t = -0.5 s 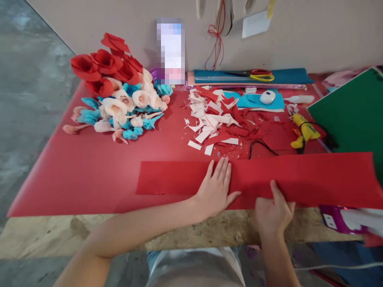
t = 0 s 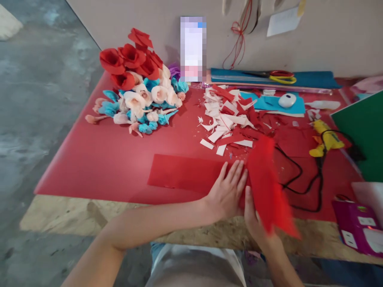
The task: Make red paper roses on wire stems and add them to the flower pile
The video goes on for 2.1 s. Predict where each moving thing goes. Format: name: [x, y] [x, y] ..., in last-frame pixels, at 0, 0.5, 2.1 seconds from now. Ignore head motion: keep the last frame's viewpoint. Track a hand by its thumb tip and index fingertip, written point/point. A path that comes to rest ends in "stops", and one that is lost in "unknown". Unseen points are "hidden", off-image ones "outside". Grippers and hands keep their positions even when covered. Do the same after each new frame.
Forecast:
long folded red paper strip: [245, 179] [276, 178] [252, 178]
left hand: [247, 195]/[246, 171] [227, 161]/[232, 158] [228, 197]/[234, 175]

